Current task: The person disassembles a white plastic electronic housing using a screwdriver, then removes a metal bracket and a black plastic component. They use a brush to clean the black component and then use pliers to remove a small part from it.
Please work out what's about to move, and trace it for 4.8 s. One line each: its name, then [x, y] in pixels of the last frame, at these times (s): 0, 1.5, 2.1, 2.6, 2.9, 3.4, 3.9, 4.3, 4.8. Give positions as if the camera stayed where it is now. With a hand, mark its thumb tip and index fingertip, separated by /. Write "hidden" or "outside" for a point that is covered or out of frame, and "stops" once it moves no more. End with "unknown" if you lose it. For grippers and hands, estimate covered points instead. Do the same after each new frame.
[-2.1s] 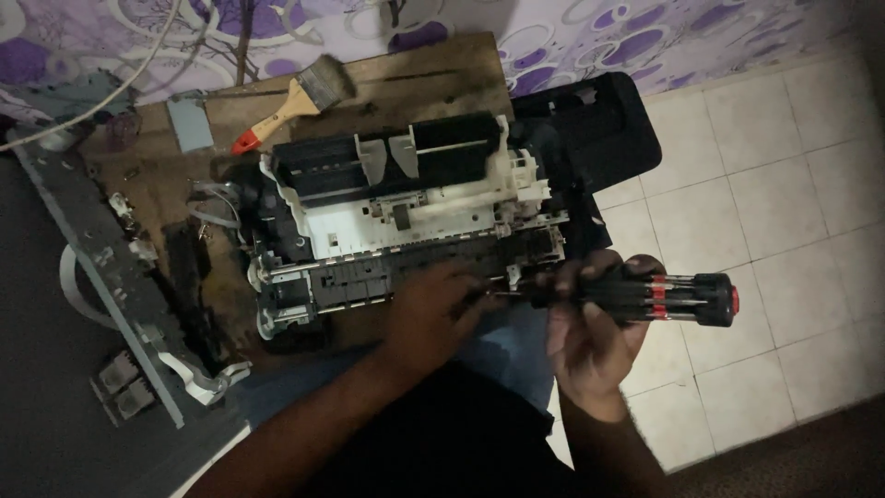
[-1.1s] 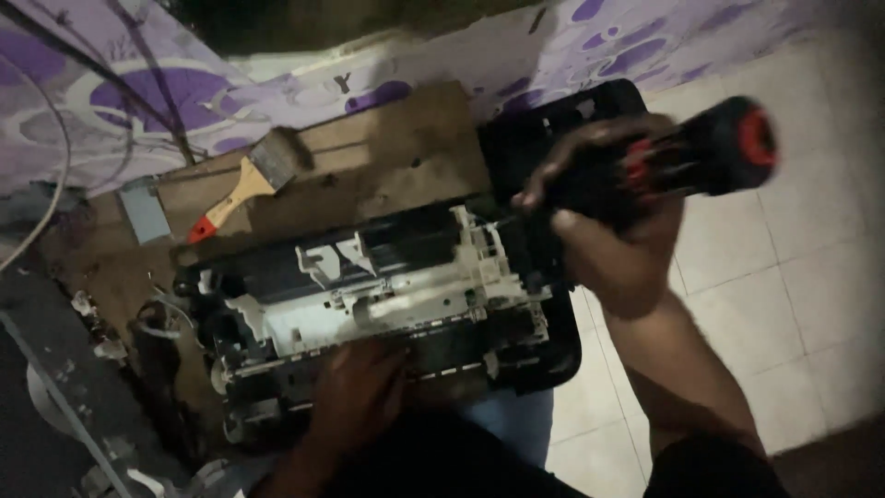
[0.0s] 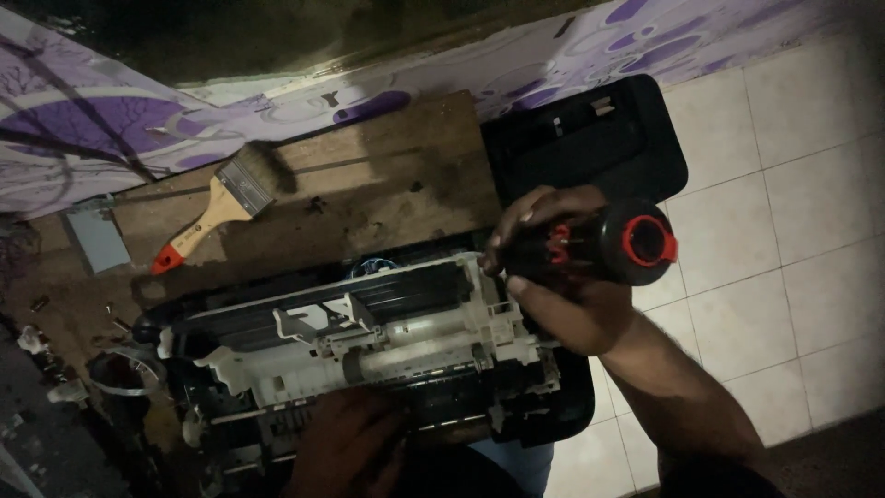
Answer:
black and red multi-bit screwdriver: [574, 248] [605, 271] outside outside outside outside outside outside [651, 320]
black and white printer housing: [373, 357] [374, 354] [357, 371] [337, 416] [339, 420] [339, 420] [339, 420] [363, 403] [371, 365]
left hand: [404, 443]/[405, 415] [399, 447]/[407, 412] [471, 445]/[448, 368] outside outside outside [429, 474]/[427, 447] [382, 421]/[363, 372] [400, 387]/[378, 337]
right hand: [508, 280]/[531, 230] [530, 297]/[564, 249] outside outside outside outside outside outside [584, 331]/[784, 281]

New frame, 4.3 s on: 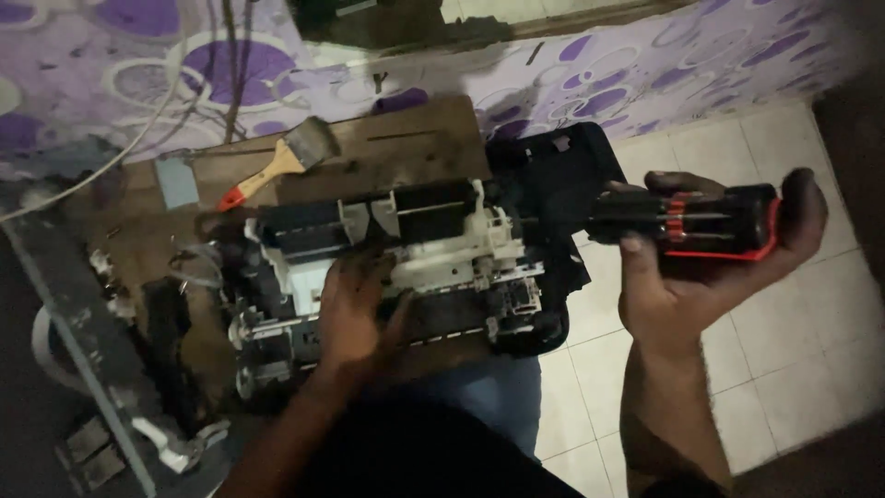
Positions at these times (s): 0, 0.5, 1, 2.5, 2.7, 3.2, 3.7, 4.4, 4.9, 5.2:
black and red multi-bit screwdriver: [671, 221] [587, 146] [559, 136] [526, 149] [510, 160] [512, 154] [517, 168] [519, 178] [525, 172] [528, 178]
right hand: [636, 220]/[798, 188] [553, 172]/[642, 100] [531, 171]/[597, 84] [514, 184]/[530, 107] [484, 178]/[503, 135] [537, 175]/[499, 128] [500, 172]/[502, 139] [517, 188]/[500, 143] [508, 192]/[513, 138] [503, 196]/[517, 151]

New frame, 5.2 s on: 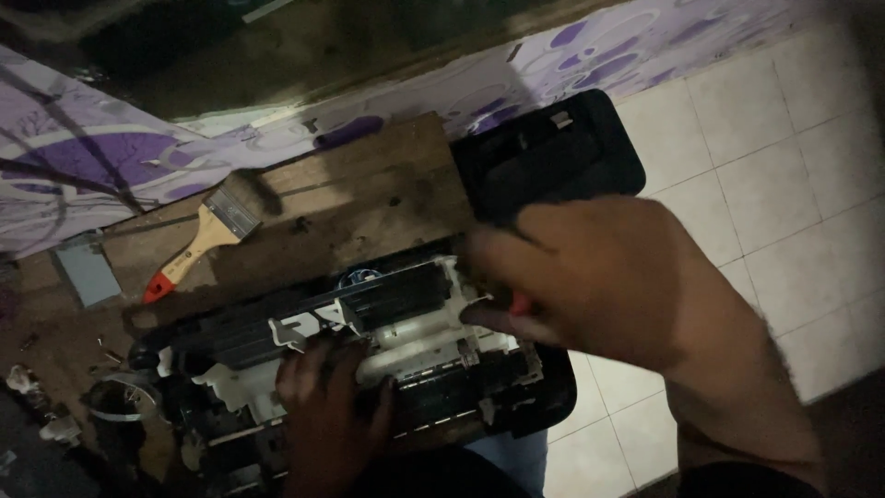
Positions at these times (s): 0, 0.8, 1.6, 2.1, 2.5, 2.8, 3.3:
black and red multi-bit screwdriver: [510, 297] [497, 288] [510, 270] [490, 251] [488, 291] [493, 280] [499, 266]
left hand: [390, 383]/[364, 347] [388, 381]/[360, 349] [392, 382]/[360, 346] [392, 381]/[363, 349] [390, 380]/[366, 345] [390, 385]/[363, 347] [363, 395]/[349, 363]
right hand: [478, 318]/[492, 263] [461, 319]/[492, 259] [499, 310]/[485, 209] [503, 299]/[471, 269] [502, 296]/[461, 256] [511, 304]/[464, 244] [503, 299]/[511, 246]

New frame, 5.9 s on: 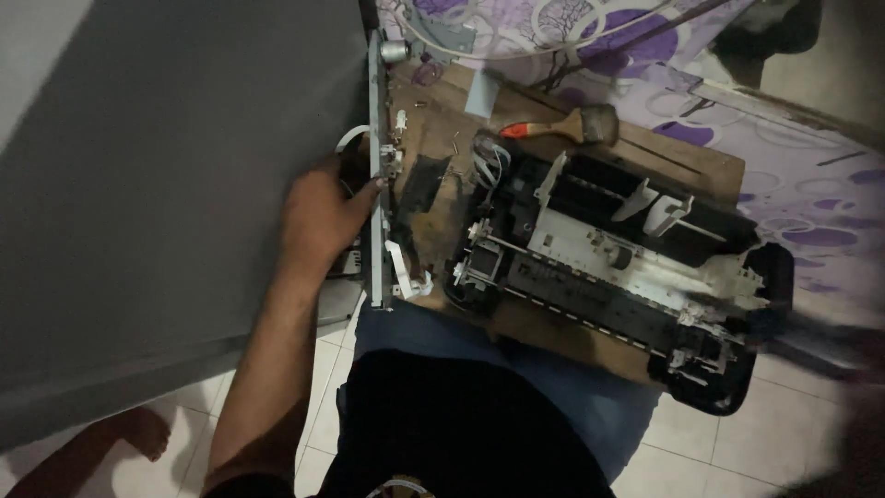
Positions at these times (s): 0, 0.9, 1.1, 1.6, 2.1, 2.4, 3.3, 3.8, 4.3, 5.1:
black and red multi-bit screwdriver: [809, 340] [613, 316] [613, 313] [605, 310] [602, 307] [617, 311] stops
long metal bracket with motor: [378, 173] [387, 175] [386, 177] [381, 181] [384, 178] [386, 182] [423, 191] [457, 213] [508, 247] [579, 293]
left hand: [381, 182]/[358, 168] [401, 192]/[389, 173] [397, 191]/[392, 174] [387, 203]/[376, 203] [395, 202]/[377, 176] [397, 213]/[380, 183] [464, 250]/[434, 241] [501, 282]/[473, 265] [461, 312]/[461, 279] [502, 287]/[498, 298]
right hand: [820, 376]/[846, 342] [615, 337]/[643, 308] [616, 337]/[639, 305] [613, 336]/[635, 308] [601, 336]/[629, 307] [614, 338]/[653, 316] [439, 329]/[444, 242] [515, 336]/[496, 268] [624, 352]/[585, 292] [749, 384]/[672, 323]

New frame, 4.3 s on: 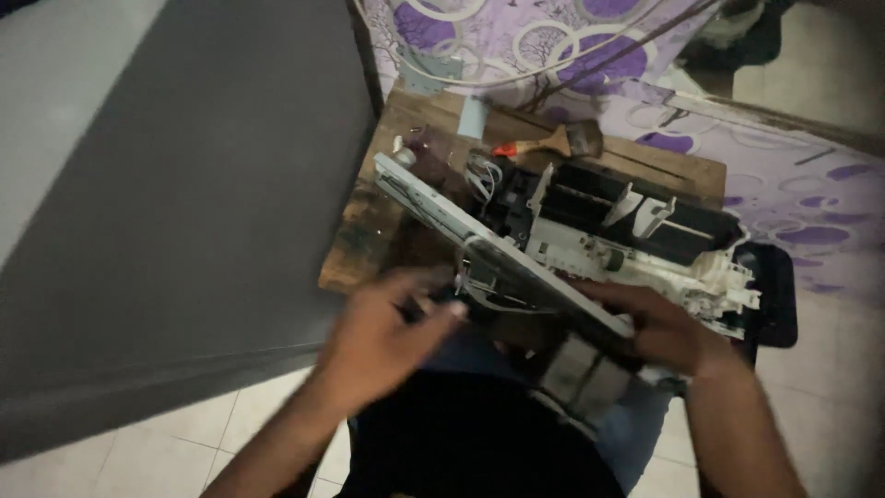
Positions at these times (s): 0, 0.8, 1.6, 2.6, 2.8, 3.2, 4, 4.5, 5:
long metal bracket with motor: [501, 249] [570, 287] [538, 278] [481, 295] [479, 309] [489, 341] [485, 330] [484, 328] [498, 334]
left hand: [462, 309]/[460, 281] [499, 285]/[496, 296] [470, 273]/[475, 292] [434, 295]/[469, 254] [433, 319]/[443, 326] [470, 360]/[473, 330] [454, 329]/[465, 318] [449, 328]/[458, 327] [434, 345]/[434, 330]
right hand: [621, 341]/[579, 289] [742, 360]/[665, 312] [700, 375]/[636, 303] [623, 425]/[600, 337] [610, 422]/[592, 332] [636, 434]/[583, 337] [625, 392]/[572, 319] [617, 388]/[573, 315] [648, 386]/[632, 323]

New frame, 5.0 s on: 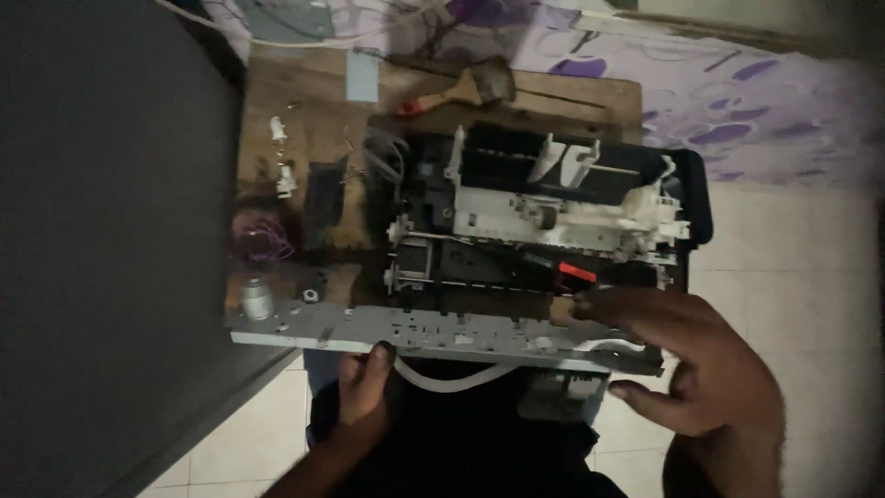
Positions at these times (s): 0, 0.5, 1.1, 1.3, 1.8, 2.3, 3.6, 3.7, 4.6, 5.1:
black and red multi-bit screwdriver: [556, 271] [556, 271] [543, 262] [537, 257] [640, 104] [534, 98] [530, 124] [530, 124] [530, 124] hidden
long metal bracket with motor: [445, 336] [447, 337] [458, 345] [463, 343] [460, 339] [444, 330] [440, 352] [439, 352] [452, 371] [460, 359]
flat black plastic component: [324, 205] [324, 205] [324, 205] [324, 205] [324, 205] [324, 205] [330, 211] [330, 207] [354, 198] [468, 127]
left hand: [382, 353]/[379, 333] [388, 357]/[374, 330] [394, 356]/[377, 329] [397, 355]/[391, 334] [395, 350]/[386, 315] [386, 346]/[376, 314] [375, 364]/[380, 330] [376, 362]/[378, 330] [386, 380]/[385, 345] [400, 375]/[383, 331]
right hand: [610, 380]/[583, 313] [645, 293]/[650, 245] [588, 273]/[539, 228] [550, 280]/[525, 235] [646, 149]/[624, 94] [549, 119]/[523, 104] [361, 232]/[357, 220] [355, 225]/[381, 227] [375, 190]/[362, 181] [505, 128]/[499, 111]

